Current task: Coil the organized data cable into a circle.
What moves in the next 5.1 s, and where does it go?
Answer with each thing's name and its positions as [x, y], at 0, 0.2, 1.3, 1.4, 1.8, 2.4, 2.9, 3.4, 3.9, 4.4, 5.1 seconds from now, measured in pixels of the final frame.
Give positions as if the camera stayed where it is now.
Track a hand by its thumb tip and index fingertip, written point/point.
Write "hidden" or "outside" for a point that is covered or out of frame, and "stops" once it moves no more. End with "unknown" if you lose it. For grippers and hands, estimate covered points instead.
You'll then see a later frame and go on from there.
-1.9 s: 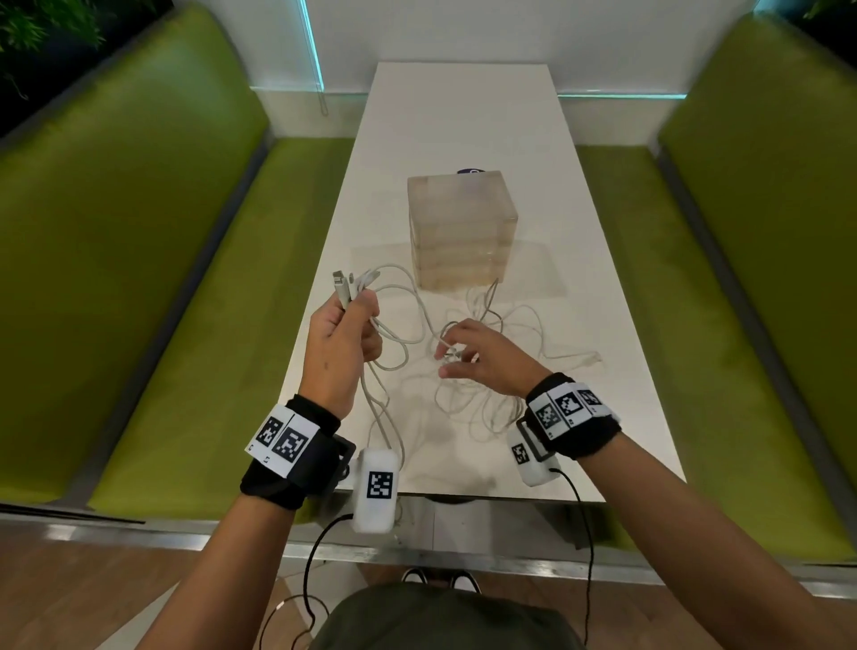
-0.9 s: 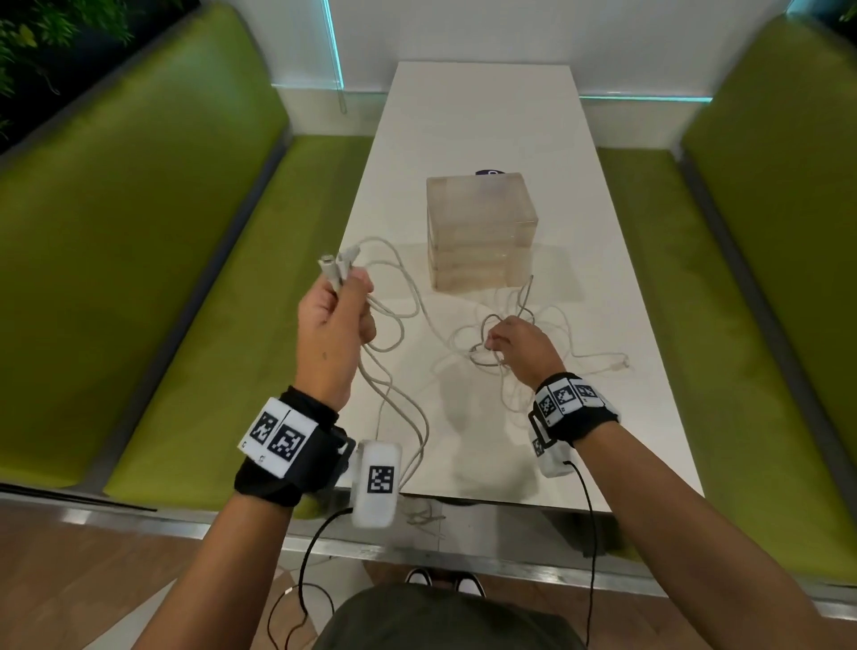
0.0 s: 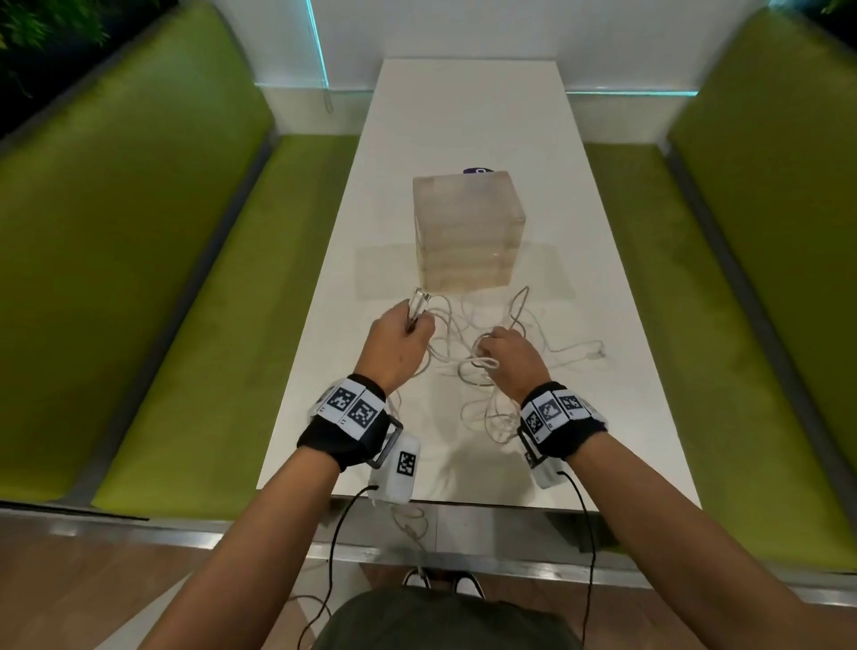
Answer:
bundle of white data cables: [426, 332] [369, 321] [362, 402] [360, 398] [369, 402] [361, 400] [376, 410] [378, 410] [404, 402] [401, 406] [403, 409]
grey data cable: [506, 326] [505, 343] [496, 368] [496, 368] [496, 368] [496, 368] [496, 368] [496, 368] [514, 366] stops
left hand: [428, 313]/[417, 333] [382, 292]/[371, 312] [393, 347]/[390, 364] [388, 339]/[394, 352] [393, 335]/[393, 353] [381, 334]/[384, 351] [402, 333]/[403, 353] [398, 337]/[400, 356] [422, 343]/[431, 358] [420, 345]/[426, 362] [421, 348]/[428, 364]
right hand: [484, 357]/[479, 355] [511, 355]/[505, 359] [441, 457]/[445, 444] [443, 502]/[443, 490] [449, 528]/[435, 513] [489, 509]/[474, 506] [485, 531]/[475, 534] [537, 377]/[555, 393] [557, 369]/[557, 385] [533, 373]/[537, 375] [558, 368]/[557, 362]

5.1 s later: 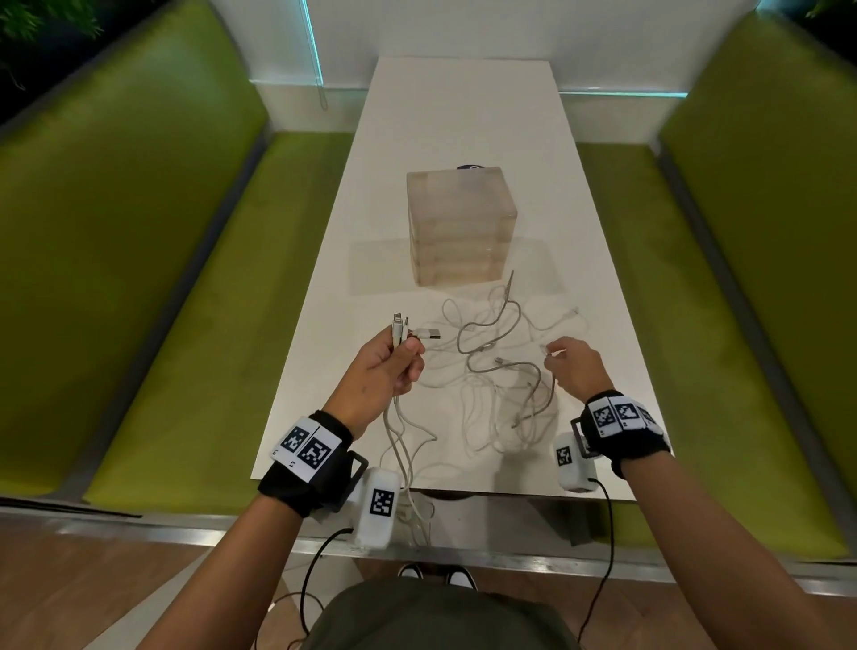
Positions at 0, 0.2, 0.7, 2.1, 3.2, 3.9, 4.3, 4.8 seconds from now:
bundle of white data cables: [395, 395] [401, 392] [435, 357] [379, 369] [371, 346] [420, 347] [370, 353] [448, 364]
grey data cable: [498, 348] [501, 343] [469, 365] [448, 351] [423, 351] [418, 363] [393, 325] [457, 373]
left hand: [413, 337]/[420, 352] [416, 332]/[423, 347] [440, 304]/[457, 304] [418, 332]/[408, 327] [379, 299]/[380, 315] [431, 319]/[423, 338] [364, 294]/[377, 305] [453, 330]/[452, 337]
right hand: [548, 360]/[547, 354] [552, 329]/[555, 322] [448, 318]/[458, 308] [467, 320]/[461, 338] [490, 330]/[468, 331] [464, 333]/[461, 340] [506, 336]/[500, 344] [451, 331]/[449, 342]

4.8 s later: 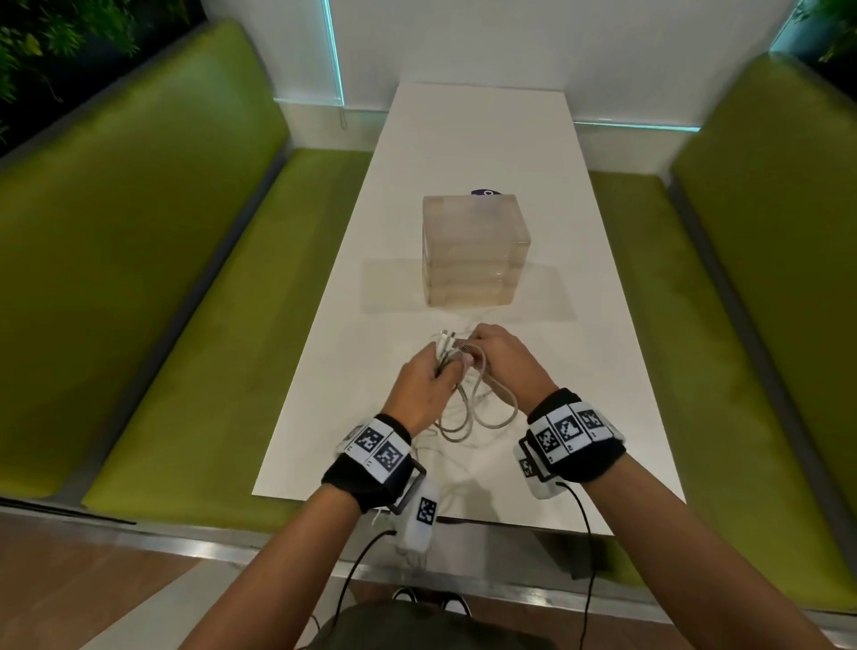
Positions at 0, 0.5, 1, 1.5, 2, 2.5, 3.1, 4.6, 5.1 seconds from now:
bundle of white data cables: [458, 389] [437, 382] [420, 392] [412, 400] [438, 429] [446, 431] [382, 423] [434, 400] [412, 386]
grey data cable: [471, 405] [448, 396] [428, 400] [421, 403] [440, 447] [453, 448] [420, 495] hidden hidden
thin white data cable: [485, 389] [485, 389] [485, 389] [485, 389] [485, 389] [485, 389] [485, 389] [481, 412] [467, 404]
left hand: [464, 355]/[463, 362] [433, 347]/[427, 359] [419, 356]/[403, 372] [412, 362]/[397, 376] [436, 396]/[432, 408] [444, 401]/[445, 414] [403, 348]/[405, 374] [444, 349]/[466, 348] [410, 328]/[429, 336]
right hand: [461, 356]/[459, 367] [485, 361]/[486, 366] [510, 356]/[504, 360] [520, 352]/[513, 355] [459, 378]/[456, 378] [451, 414]/[451, 384] [477, 569]/[438, 537] [459, 353]/[477, 339] [451, 375]/[451, 391]

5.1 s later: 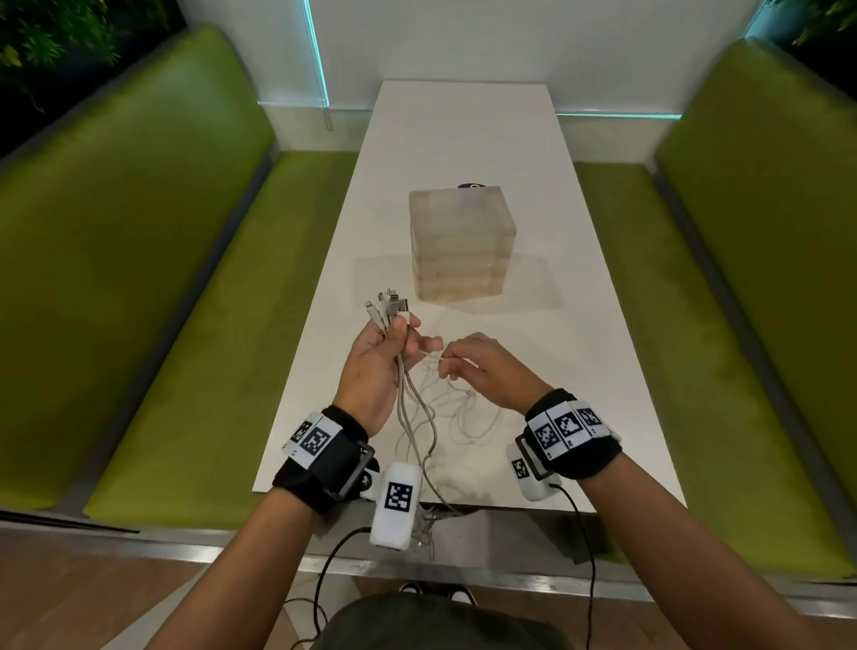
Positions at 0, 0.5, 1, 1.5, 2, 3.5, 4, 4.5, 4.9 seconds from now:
bundle of white data cables: [404, 375] [367, 375] [390, 387] [351, 379] [397, 385] [347, 354] [352, 365] [401, 376] [418, 408]
thin white data cable: [453, 382] [441, 360] [433, 347] [431, 340] [444, 351] [425, 316] [422, 336] [435, 363] [442, 414]
short white data cable: [460, 395] [460, 395] [460, 395] [460, 395] [460, 395] [542, 318] [502, 376] [471, 391] [468, 391]
left hand: [400, 318]/[418, 325] [348, 307]/[367, 316] [405, 325]/[407, 333] [354, 312]/[356, 323] [420, 334]/[420, 342] [348, 285]/[338, 302] [365, 305]/[361, 317] [416, 350]/[407, 363] [438, 401]/[421, 411]
right hand: [442, 364]/[444, 379] [459, 332]/[462, 353] [431, 330]/[434, 340] [498, 342]/[477, 354] [443, 356]/[451, 359] [493, 349]/[496, 354] [476, 337]/[473, 333] [451, 348]/[443, 315] [448, 369]/[444, 390]

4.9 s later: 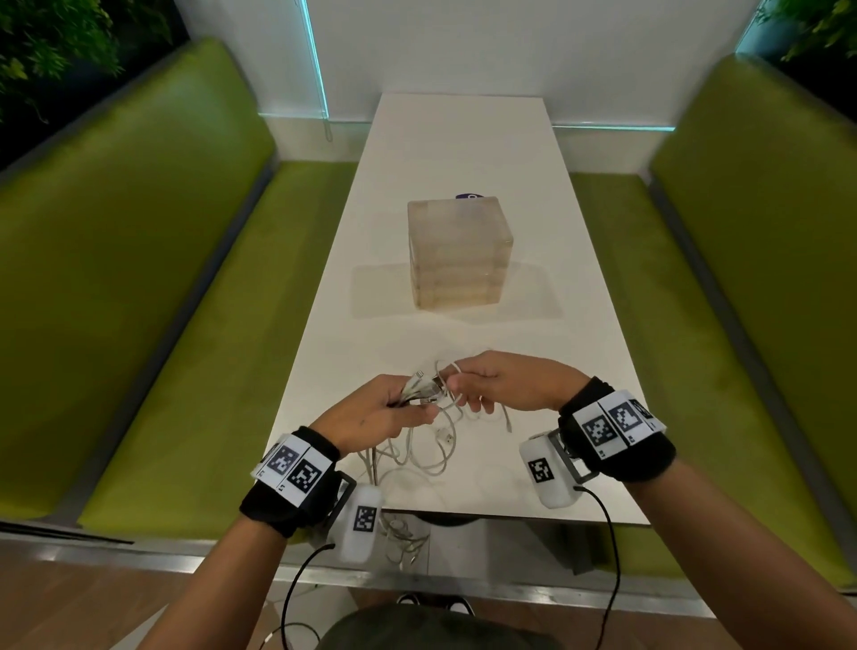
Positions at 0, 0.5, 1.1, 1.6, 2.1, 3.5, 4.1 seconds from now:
bundle of white data cables: [415, 415] [377, 413] [379, 414] [380, 422] [379, 415] [419, 412] [411, 419]
thin white data cable: [439, 422] [414, 477] [408, 532] [417, 530] hidden hidden hidden
short white data cable: [465, 399] [462, 399] [462, 399] [462, 399] [467, 390] [436, 441] [447, 497]
left hand: [436, 409]/[418, 418] [390, 340]/[391, 371] [391, 333]/[390, 364] [392, 336]/[391, 365] [396, 341]/[391, 362] [424, 333]/[435, 350] [417, 338]/[425, 358]
right hand: [446, 377]/[441, 397] [451, 500]/[433, 498] [445, 550]/[436, 552] [464, 573]/[482, 556] [438, 444]/[448, 430] [442, 425]/[435, 421] [453, 525]/[454, 527]

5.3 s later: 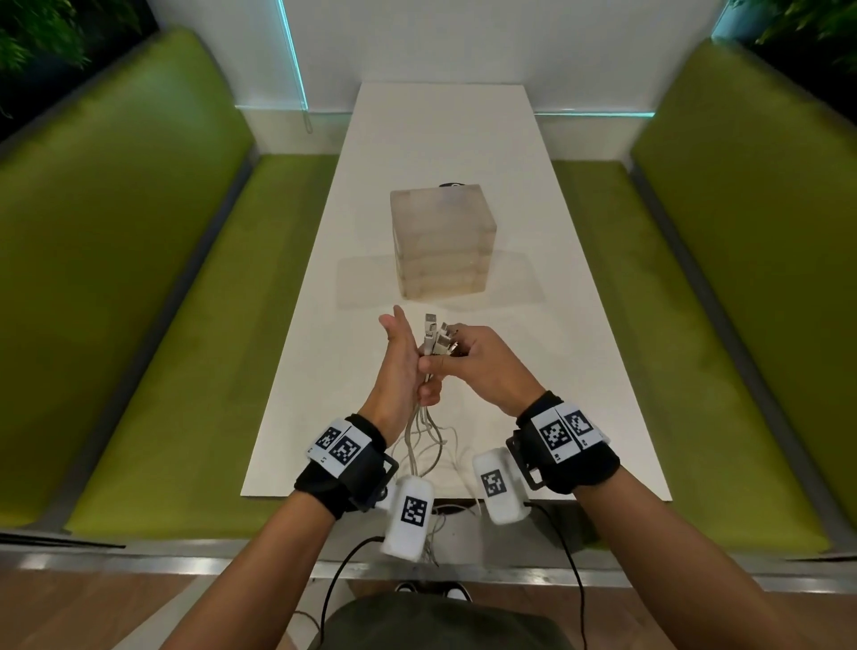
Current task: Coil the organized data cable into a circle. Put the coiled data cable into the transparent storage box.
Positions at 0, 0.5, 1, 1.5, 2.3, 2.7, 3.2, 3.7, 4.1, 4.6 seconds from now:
bundle of white data cables: [428, 382] [435, 377] [415, 383] [425, 372] [422, 368] [423, 375] [433, 407] [439, 433] [451, 364] [475, 326]
left hand: [383, 312]/[416, 299] [444, 363]/[457, 381] [445, 346]/[427, 382] [432, 351]/[439, 385] [399, 314]/[422, 322] [411, 308]/[435, 323] [434, 310]/[438, 357] [445, 319]/[443, 362] [432, 353]/[459, 357] [458, 371]/[462, 405]
right hand: [419, 363]/[424, 357] [434, 325]/[436, 326] [449, 367]/[437, 308] [457, 318]/[459, 327] [418, 352]/[415, 370] [411, 370]/[410, 396] [420, 397]/[414, 429] [419, 404]/[428, 430] [439, 344]/[440, 381] [468, 264]/[460, 290]

